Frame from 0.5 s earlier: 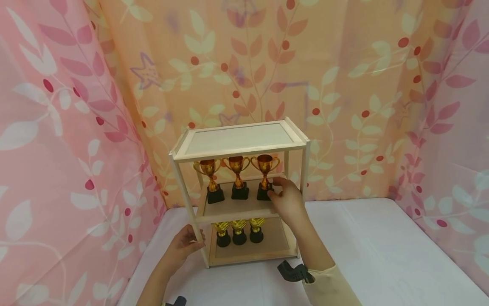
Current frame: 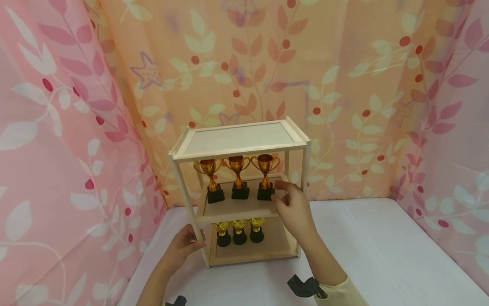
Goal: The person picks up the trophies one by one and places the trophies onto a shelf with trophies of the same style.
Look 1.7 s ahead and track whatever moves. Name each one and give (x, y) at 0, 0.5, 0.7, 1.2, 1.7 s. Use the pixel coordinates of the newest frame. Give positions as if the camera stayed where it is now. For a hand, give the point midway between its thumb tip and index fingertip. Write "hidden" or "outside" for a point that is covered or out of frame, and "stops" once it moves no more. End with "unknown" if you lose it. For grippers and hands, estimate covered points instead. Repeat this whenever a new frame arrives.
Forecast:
right hand: (273, 191) (283, 209) (293, 215) (313, 218) (329, 219)

